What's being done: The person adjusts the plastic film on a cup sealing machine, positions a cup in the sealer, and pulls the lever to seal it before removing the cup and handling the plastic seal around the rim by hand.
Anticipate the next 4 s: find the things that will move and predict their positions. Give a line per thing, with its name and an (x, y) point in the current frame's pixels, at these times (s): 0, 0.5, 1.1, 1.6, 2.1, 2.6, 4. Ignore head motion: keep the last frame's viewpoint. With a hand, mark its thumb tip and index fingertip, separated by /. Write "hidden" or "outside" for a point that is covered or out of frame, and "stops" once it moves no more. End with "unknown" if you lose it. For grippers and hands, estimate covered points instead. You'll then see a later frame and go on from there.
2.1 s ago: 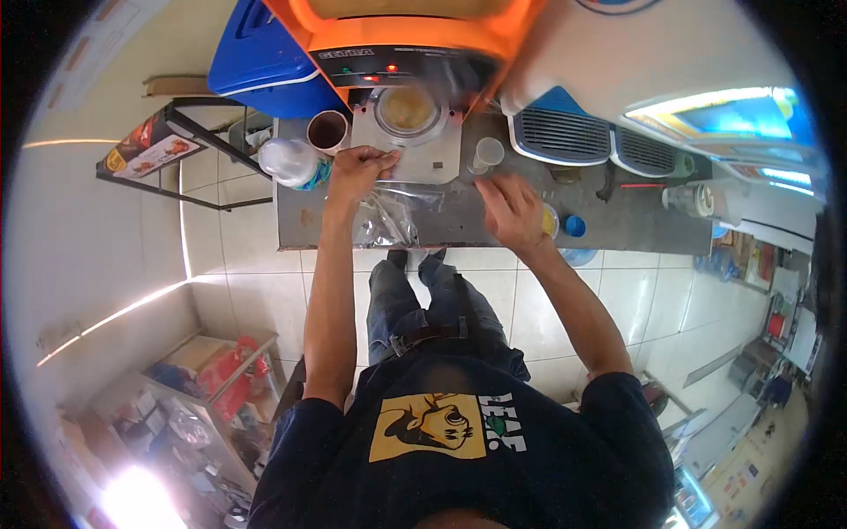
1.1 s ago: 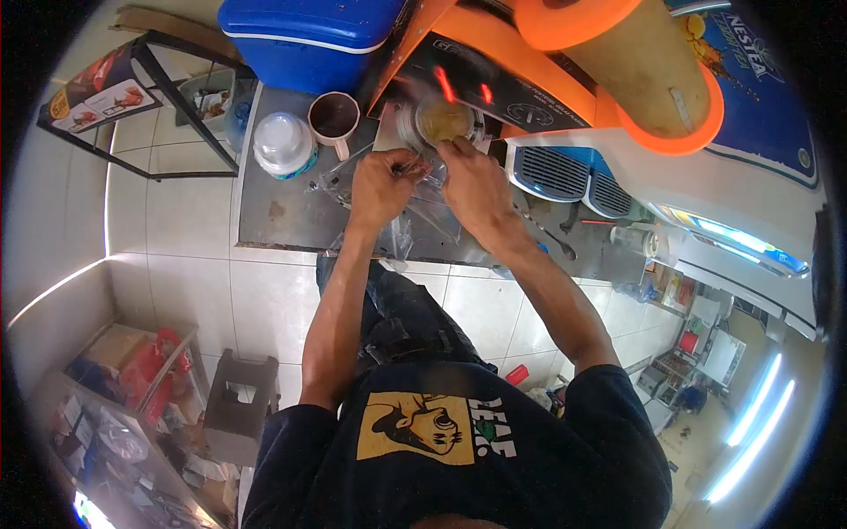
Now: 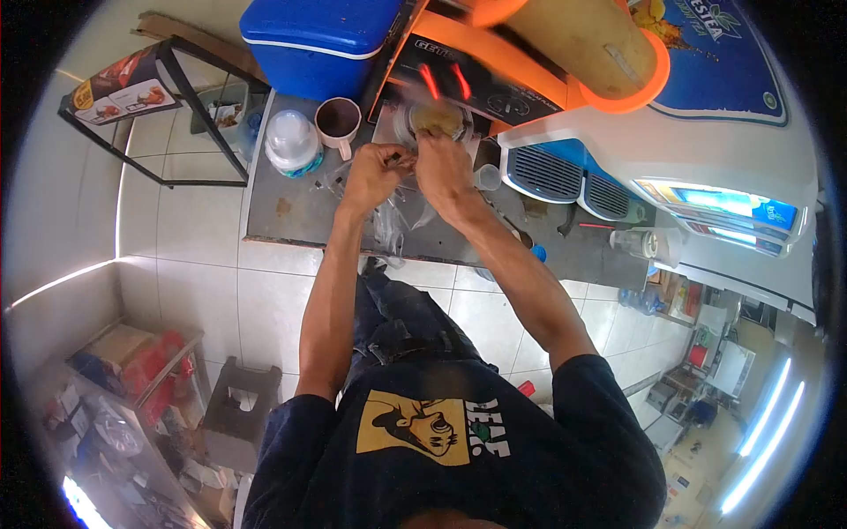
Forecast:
long twisted metal bar spoon: (487, 205) (494, 211) (486, 213) (479, 214) (482, 185) hidden (509, 196)
clear plastic sealing film: (413, 185) (416, 181) (412, 180) (418, 175) (416, 165) (427, 151) (416, 162)
left hand: (414, 164)/(408, 166) (412, 147)/(404, 151) (400, 144)/(401, 148) (405, 149)/(401, 152) (402, 131)/(398, 131) (403, 136)/(401, 135) (406, 139)/(401, 143)
right hand: (424, 151)/(424, 144) (431, 155)/(429, 144) (416, 135)/(419, 125) (435, 147)/(438, 142) (436, 152)/(429, 137) (457, 146)/(462, 134) (430, 156)/(430, 157)

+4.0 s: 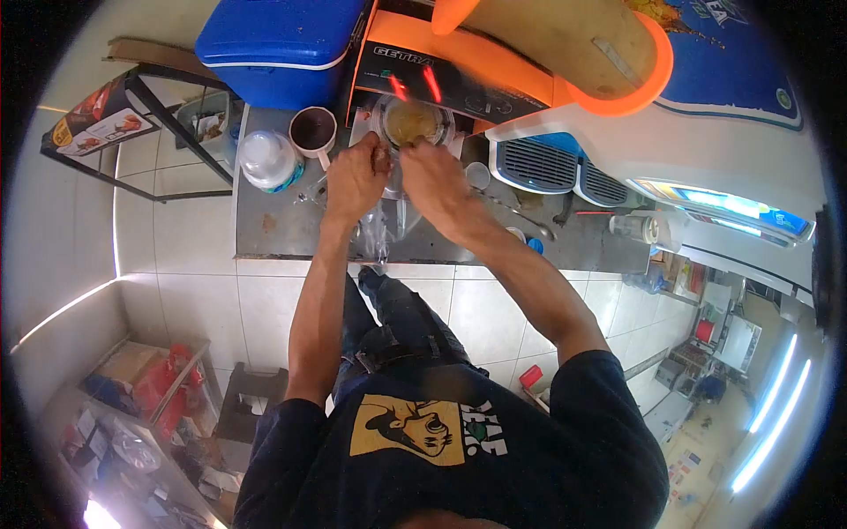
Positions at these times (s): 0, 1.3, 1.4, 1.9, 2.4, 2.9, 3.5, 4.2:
clear plastic cup of yellow drink: (412, 123) (415, 123) (421, 123) (435, 114) (433, 111) (434, 116) (435, 114) (444, 111)
long twisted metal bar spoon: (496, 201) (468, 195) (462, 208) (454, 201) (474, 202) (475, 200) hidden hidden
clear plastic sealing film: (394, 172) (407, 151) (409, 157) (413, 157) (441, 154) (465, 146) (421, 160) (410, 172)
left hand: (382, 148)/(378, 153) (372, 167)/(376, 151) (377, 163)/(385, 149) (385, 121)/(402, 108) (376, 118)/(401, 103) (381, 116)/(405, 101) (387, 127)/(398, 111) (388, 116)/(405, 106)
right hand: (409, 165)/(410, 164) (429, 146)/(450, 146) (432, 149)/(451, 146) (434, 150)/(443, 153) (473, 174)/(480, 174) (469, 158)/(481, 146) (364, 120)/(387, 96) (349, 134)/(381, 98)

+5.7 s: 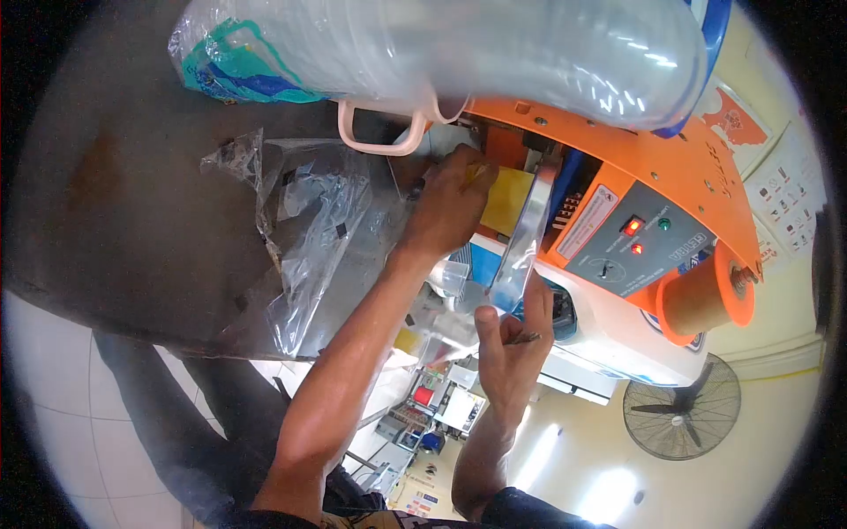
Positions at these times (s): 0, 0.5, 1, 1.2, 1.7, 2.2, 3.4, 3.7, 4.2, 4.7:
clear plastic cup of yellow drink: (506, 200) (485, 199) (464, 198) (459, 204) (484, 197) (481, 199) (542, 229) (538, 241) (532, 253) (570, 274)
clear plastic sealing film: (519, 251) (500, 274) stops
metal cup sealer tray with ring holder: (527, 234) (527, 234) (527, 234) (527, 234) (518, 231) (491, 237) (532, 285) (528, 283) (507, 278) (532, 274)
left hand: (486, 179)/(484, 166) (480, 174)/(480, 170) (463, 171)/(464, 168) (450, 173)/(452, 170) (461, 165)/(461, 159) (459, 184)/(460, 175) (520, 256)/(492, 250) (513, 278)/(481, 273) (497, 298)/(463, 303) (561, 291)/(581, 250)
right hand: (478, 303)/(524, 263) (545, 363)/(571, 315) (703, 221)/(718, 201) (710, 191)/(726, 184) (694, 192)/(702, 166) (707, 193)/(714, 173) (707, 189)/(708, 176) (703, 181)/(705, 170) (708, 191)/(711, 170) (721, 373)/(720, 356)

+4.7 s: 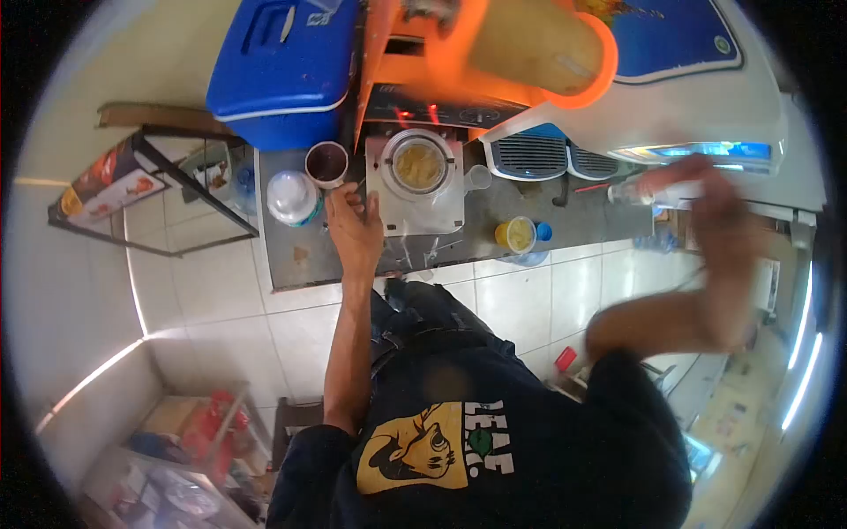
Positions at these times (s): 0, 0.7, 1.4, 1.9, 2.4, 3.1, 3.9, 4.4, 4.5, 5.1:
clear plastic cup of yellow drink: (418, 164) (419, 165) (416, 166) (428, 162) (410, 204) (404, 217) stops
long twisted metal bar spoon: hidden hidden (456, 215) (455, 214) (454, 247) (466, 228) (464, 253) (461, 271) (462, 269) (447, 277)
clear plastic sealing film: (421, 198) (419, 191) (411, 184) (423, 192) (407, 238) (407, 247) (414, 248) (418, 255) (417, 252) (412, 245)
left hand: (379, 197)/(357, 187) (353, 181)/(374, 175) (375, 163)/(398, 161) (373, 155)/(398, 157) (387, 227)/(373, 185) (418, 249)/(408, 191) (421, 239)/(399, 195) (422, 243)/(397, 199) (424, 240)/(397, 197) (425, 227)/(401, 197)
right hand: (676, 78)/(697, 41) (442, 175)/(456, 173) (433, 159)/(446, 159) (451, 147)/(446, 168) (429, 193)/(428, 210) (431, 199)/(432, 196) (438, 227)/(443, 222) (442, 232)/(445, 231) stops

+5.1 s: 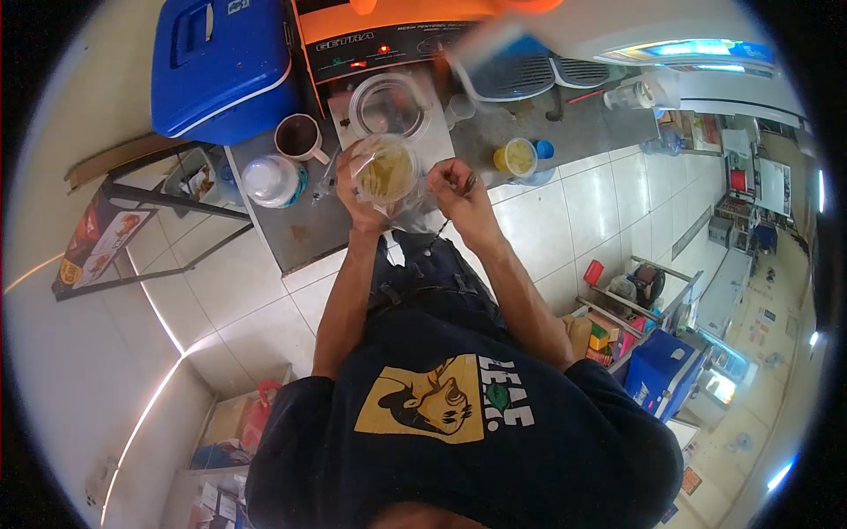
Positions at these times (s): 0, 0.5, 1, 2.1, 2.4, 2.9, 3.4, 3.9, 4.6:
clear plastic cup of yellow drink: (386, 171) (386, 171) (392, 171) (392, 169) (385, 162) (374, 171) (374, 170) (375, 170) (355, 186)
long twisted metal bar spoon: (446, 222) (442, 228) (441, 226) (415, 223) (421, 224) (429, 226) (426, 233) (448, 215) (484, 188)
clear plastic sealing film: (402, 197) (403, 199) (410, 212) (419, 195) (427, 154) (421, 190) (420, 187) (439, 199) (439, 193)
left hand: (410, 175)/(374, 152) (421, 183)/(372, 159) (421, 183)/(377, 159) (403, 175)/(376, 152) (382, 175)/(366, 155) (407, 173)/(364, 160) (410, 175)/(363, 161) (405, 173)/(364, 162) (403, 183)/(330, 174)
right hand: (430, 174)/(429, 176) (422, 184)/(424, 197) (429, 181)/(425, 191) (382, 219)/(400, 190) (367, 202)/(373, 193) (407, 190)/(415, 190) (406, 200)/(410, 197) (444, 173)/(447, 168) (434, 169)/(458, 129)

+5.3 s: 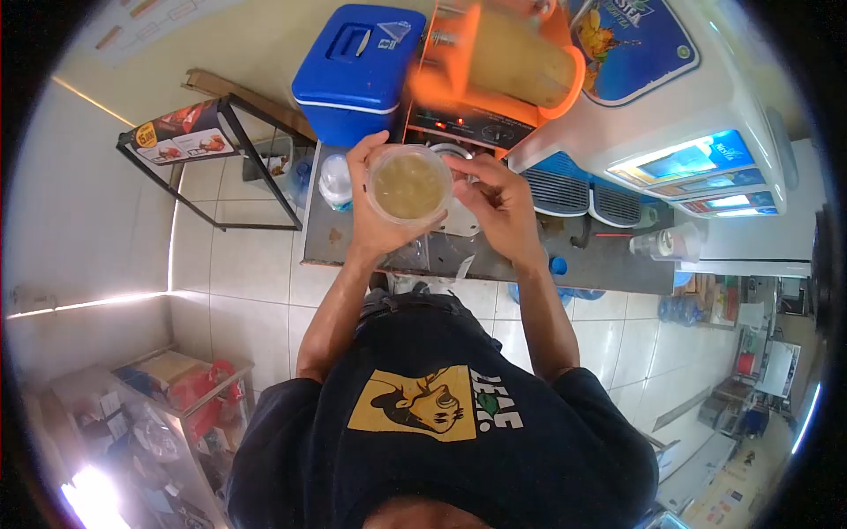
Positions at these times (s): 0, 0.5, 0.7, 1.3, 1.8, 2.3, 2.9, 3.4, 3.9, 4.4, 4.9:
clear plastic cup of yellow drink: (409, 185) (436, 169) (436, 159) (335, 247) (325, 230) stops
clear plastic cup of yellow drink: (531, 259) (531, 259) (531, 259) (531, 259) (531, 259) (531, 259) (531, 259) (531, 259) (531, 259) (529, 258) (531, 232)
long twisted metal bar spoon: (498, 201) (565, 169) (574, 193) hidden hidden (585, 248) (593, 251) (600, 254) stops
left hand: (448, 213)/(384, 135) (465, 211)/(458, 75) (465, 218)/(459, 51) (375, 276)/(312, 208) (355, 241)/(306, 215) (433, 242)/(404, 225) (445, 187)/(449, 166) (430, 187)/(415, 172) (427, 193)/(412, 169) (438, 200)/(423, 201) (439, 139)/(450, 150)
right hand: (447, 196)/(447, 163) (520, 180)/(515, 164) (533, 212)/(521, 171) (508, 314)/(496, 266) (563, 302)/(563, 294) (591, 267)/(589, 253) (523, 237)/(531, 225) (444, 188)/(456, 191) (472, 223)/(482, 218) (514, 268)/(545, 239) (524, 243)/(552, 213)

